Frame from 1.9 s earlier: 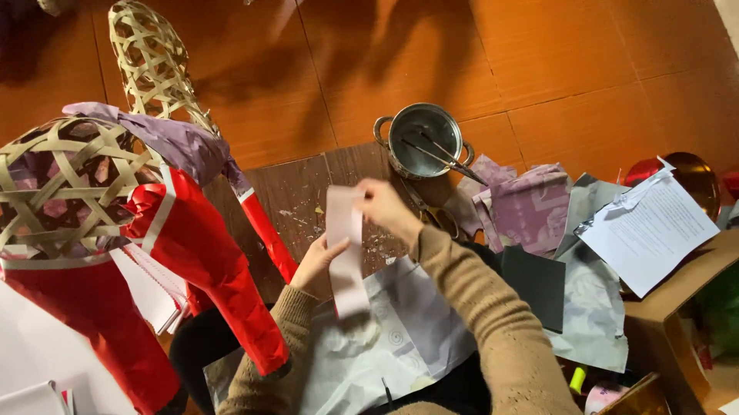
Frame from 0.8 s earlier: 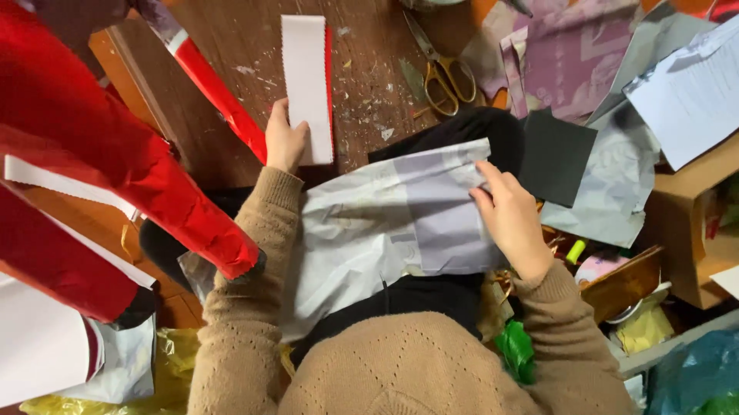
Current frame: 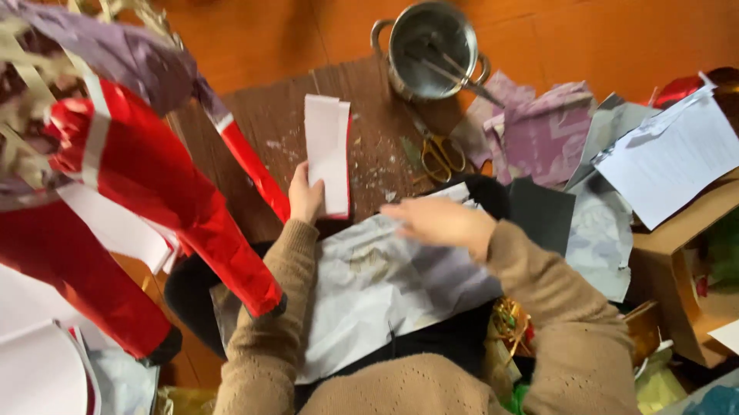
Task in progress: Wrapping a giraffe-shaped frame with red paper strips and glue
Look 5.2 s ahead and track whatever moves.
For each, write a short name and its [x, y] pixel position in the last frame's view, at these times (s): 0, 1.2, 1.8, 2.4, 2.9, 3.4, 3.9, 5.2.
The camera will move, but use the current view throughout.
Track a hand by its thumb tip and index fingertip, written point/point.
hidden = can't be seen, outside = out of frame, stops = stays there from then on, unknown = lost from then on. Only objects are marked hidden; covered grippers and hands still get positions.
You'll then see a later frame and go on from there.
red paper strip with white back: [328, 154] [324, 151] [325, 153] [323, 153] [321, 150] [325, 151] [309, 143] [389, 361]
thin glue stick with swab tip: [462, 74] [320, 137] [335, 116] [450, 69] [399, 102] [324, 156] [346, 222] [430, 103]
left hand: [320, 181]/[311, 160] [335, 178]/[328, 172] [333, 177]/[327, 174] [333, 180]/[327, 173] [333, 177]/[325, 167] [333, 181]/[327, 170] [312, 168]/[312, 165] [328, 339]/[321, 341]
right hand: [402, 231]/[383, 211] [359, 169]/[342, 148] [366, 155]/[352, 134] [473, 78]/[472, 73] [426, 142]/[422, 126] [363, 185]/[351, 168] [381, 255]/[375, 243] outside/[446, 383]

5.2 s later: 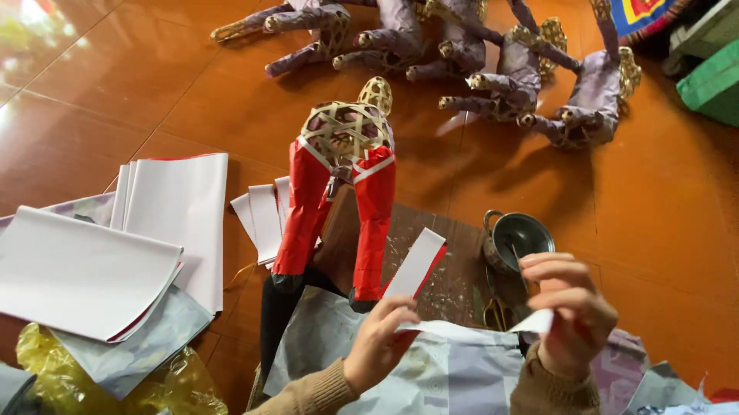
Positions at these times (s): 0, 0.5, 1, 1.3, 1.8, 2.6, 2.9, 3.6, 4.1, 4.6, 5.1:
red paper strip with white back: [473, 333] [324, 167] [330, 167] [333, 168] [338, 174] [338, 175] stops
thin glue stick with swab tip: [516, 256] [516, 256] [516, 256] [516, 256] [516, 256] [516, 256] [516, 256] [506, 252] [433, 237] [435, 307] [438, 304]
left hand: [418, 326]/[416, 322] [261, 169]/[273, 174] [281, 168]/[285, 171] [286, 167]/[290, 170] [286, 161]/[286, 172] [297, 191]/[289, 191] [292, 251]/[286, 251] [398, 293]/[401, 287] [399, 288]/[407, 279] [401, 286]/[409, 278] [398, 315]/[405, 295]
right hand: [556, 316]/[533, 305] [410, 174]/[396, 183] [404, 176]/[400, 187] [395, 178]/[393, 186] [394, 185]/[390, 185] [391, 190]/[392, 170] [485, 254]/[480, 246] [515, 300]/[508, 283] [443, 271]/[438, 255] [446, 341]/[436, 331] [450, 341]/[444, 337]

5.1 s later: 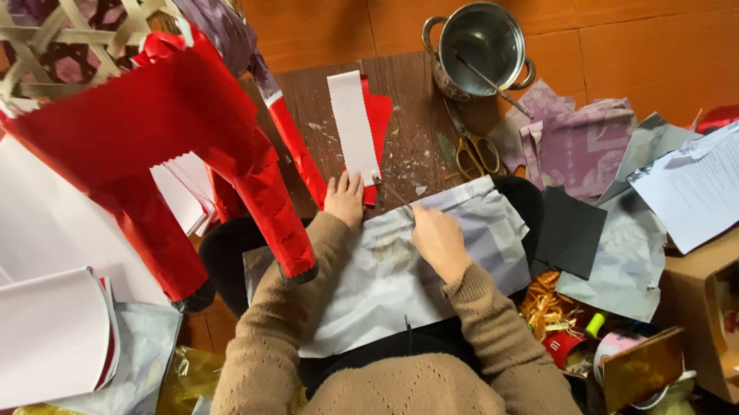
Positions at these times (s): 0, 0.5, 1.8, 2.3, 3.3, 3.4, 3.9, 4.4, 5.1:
woven bamboo giraffe frame with red legs: [121, 86] [121, 86] [121, 86] [121, 86] [121, 86] [121, 86] [121, 86] [147, 102] [175, 63]
red paper strip with white back: [129, 121] [129, 121] [129, 121] [129, 121] [129, 121] [129, 121] [129, 121] [169, 171] [197, 132]
red paper strip with white back: [353, 128] [355, 134] [344, 146] [405, 194] [83, 110] [92, 107] [113, 107] [141, 100] [171, 65]
thin glue stick with swab tip: [395, 195] [356, 109] [483, 118] stops
left hand: [364, 206]/[362, 180] [375, 214]/[362, 183] [372, 193]/[355, 190] [411, 216]/[412, 220] outside outside outside outside [87, 113]/[142, 100]
right hand: [423, 222]/[416, 216] [375, 143]/[368, 122] [435, 164]/[425, 161] [406, 200]/[422, 161] [181, 47]/[212, 127] [211, 55]/[227, 118] [236, 57]/[241, 108] [226, 60]/[223, 93] [181, 65]/[181, 78]

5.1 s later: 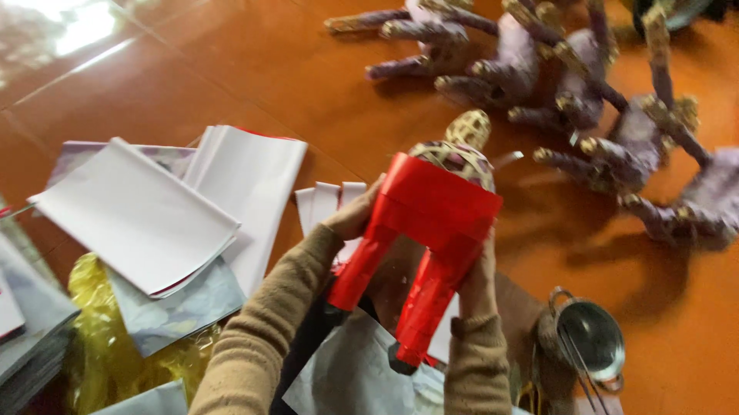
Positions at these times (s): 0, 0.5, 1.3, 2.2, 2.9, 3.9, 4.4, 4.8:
red paper strip with white back: [442, 194] [434, 197] [429, 186] stops
red paper strip with white back: [443, 334] [443, 334] [443, 334] [461, 310] [461, 309] [459, 312] [460, 313] [452, 302]
thin glue stick with swab tip: [580, 375] [580, 375] [580, 375] [586, 348] [529, 341] [490, 304] [491, 323] [497, 317]
left hand: [387, 178]/[401, 189] [374, 176]/[367, 150] [320, 207]/[328, 187] [450, 348]/[436, 324] [438, 336]/[435, 316] [435, 332]/[431, 322] [440, 334]/[435, 330] [449, 326]/[434, 318]
right hand: [487, 210]/[457, 207] [512, 237]/[524, 218] [506, 272]/[496, 249] [569, 380]/[569, 366] [506, 383]/[513, 369] [477, 342]/[481, 323] [483, 367]/[488, 348] [494, 361]/[495, 346]

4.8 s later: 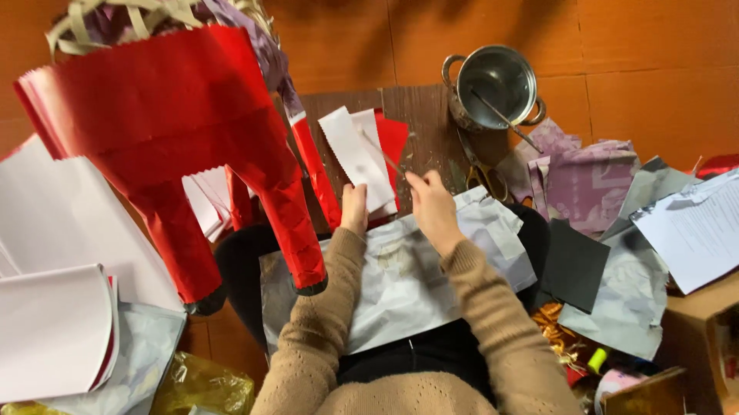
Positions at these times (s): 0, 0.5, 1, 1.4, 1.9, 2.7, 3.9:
red paper strip with white back: [356, 159] [355, 158] [356, 161] [397, 196] [376, 256] [82, 99] [142, 62]
thin glue stick with swab tip: [383, 156] [394, 231] [465, 161] hidden hidden hidden [454, 162]
left hand: [367, 183]/[355, 182] [358, 180]/[346, 184] [360, 177]/[353, 176] [395, 180]/[395, 174] [378, 258]/[346, 224] outside [40, 139]/[50, 119]
right hand: [413, 190]/[407, 175] [422, 262]/[413, 253] [481, 212]/[478, 191] [416, 194]/[401, 188] [396, 240]/[381, 229] [212, 26]/[237, 91] [232, 19]/[228, 69]

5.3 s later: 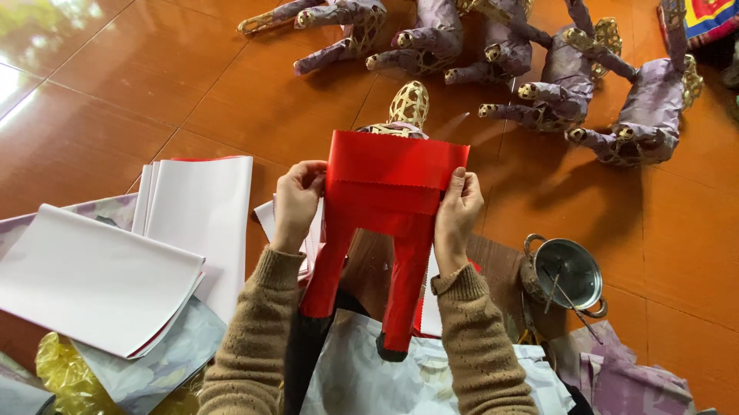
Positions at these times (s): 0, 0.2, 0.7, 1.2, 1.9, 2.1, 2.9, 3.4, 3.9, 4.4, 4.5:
woven bamboo giraffe frame with red legs: [386, 184] [386, 184] [386, 184] [386, 184] [386, 184] [386, 184] [380, 191] [380, 192] [383, 196] stops
red paper strip with white back: [382, 197] [382, 197] [382, 197] [382, 197] [382, 197] [382, 197] [387, 203] [388, 205] [392, 210] [386, 209] [385, 212]
red paper strip with white back: [396, 161] [396, 163] [392, 163] [392, 165] [389, 168] [389, 167] [379, 169] [378, 170] [385, 172] [382, 174] [381, 177]
left hand: [328, 175]/[329, 164] [318, 156]/[332, 157] [324, 151]/[324, 155] [322, 149]/[328, 148] [328, 154]/[331, 158] [322, 148]/[324, 153] [324, 151]/[330, 144] [323, 158]/[335, 156] [330, 180]/[340, 156] [325, 189]/[337, 192] [323, 190]/[334, 197]
right hand: [461, 168]/[444, 187] [461, 170]/[447, 189] [455, 169]/[442, 187] [454, 169]/[439, 186] [452, 175]/[438, 191] [451, 175]/[436, 191] [437, 186]/[433, 167] [427, 182]/[427, 170] [440, 203]/[456, 176] [439, 204]/[435, 174] [437, 208]/[434, 175]

